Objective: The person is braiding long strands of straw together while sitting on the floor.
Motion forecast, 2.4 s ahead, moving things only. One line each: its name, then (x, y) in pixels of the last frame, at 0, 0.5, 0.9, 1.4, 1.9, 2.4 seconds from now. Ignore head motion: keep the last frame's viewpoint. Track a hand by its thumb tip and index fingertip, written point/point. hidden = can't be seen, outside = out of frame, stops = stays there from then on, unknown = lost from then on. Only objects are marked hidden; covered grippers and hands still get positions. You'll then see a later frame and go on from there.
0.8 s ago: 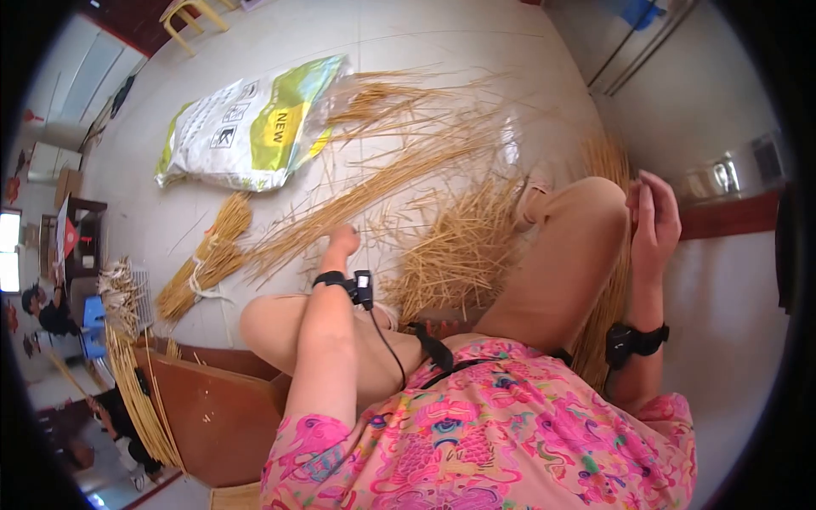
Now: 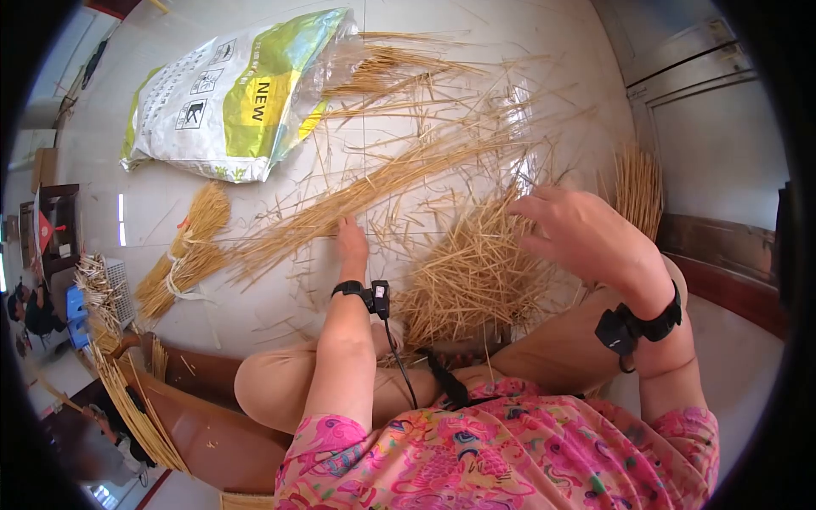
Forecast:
single long straw strand: hidden hidden hidden hidden (430, 163) (485, 167)
left hand: (360, 229)/(353, 220) (345, 209)/(338, 202) (366, 215)/(361, 209) (364, 212)/(360, 209) (355, 208)/(353, 203) (327, 230)/(323, 219)
right hand: (528, 237)/(528, 212) (527, 253)/(519, 222) (524, 261)/(519, 232) (519, 258)/(527, 237) (528, 252)/(529, 229) (477, 275)/(473, 249)

